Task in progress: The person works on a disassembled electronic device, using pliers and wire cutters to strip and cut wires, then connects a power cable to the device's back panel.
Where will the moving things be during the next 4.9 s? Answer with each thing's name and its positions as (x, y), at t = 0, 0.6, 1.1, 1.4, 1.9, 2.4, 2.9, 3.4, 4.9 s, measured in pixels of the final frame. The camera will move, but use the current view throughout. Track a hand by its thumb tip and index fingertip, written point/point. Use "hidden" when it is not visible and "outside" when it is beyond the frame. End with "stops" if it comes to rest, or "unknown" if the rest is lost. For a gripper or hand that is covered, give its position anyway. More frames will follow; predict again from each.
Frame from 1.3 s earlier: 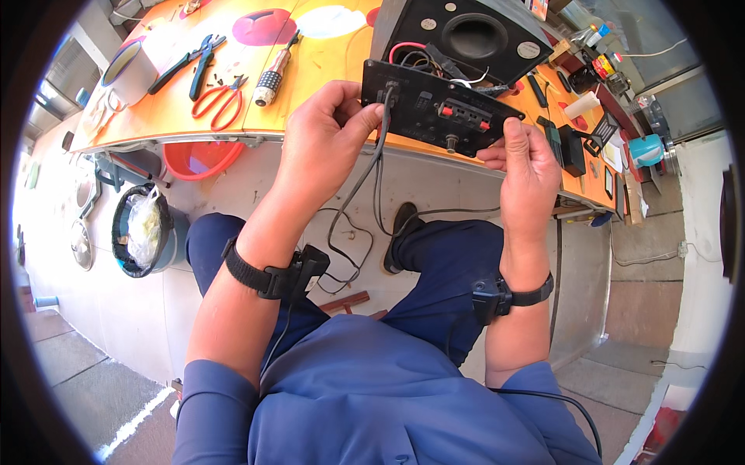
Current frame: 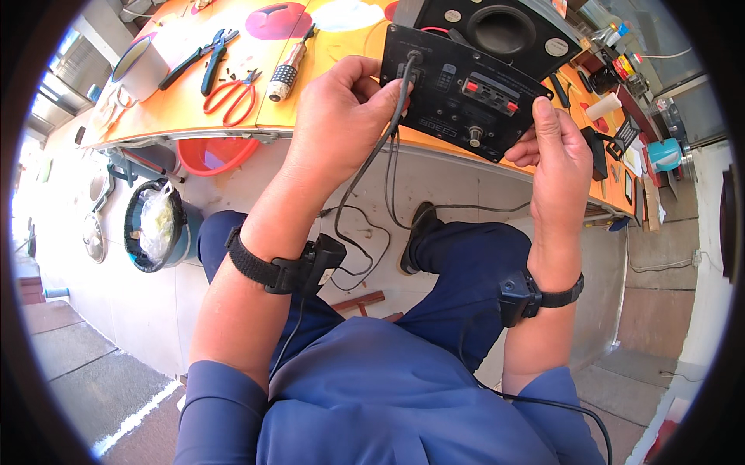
right hand: (536, 95)/(520, 118) (541, 94)/(521, 111) (543, 94)/(521, 112) (544, 92)/(522, 113) (545, 90)/(523, 110) (548, 79)/(527, 97) (547, 75)/(526, 98) (547, 74)/(526, 93) (543, 80)/(523, 105)

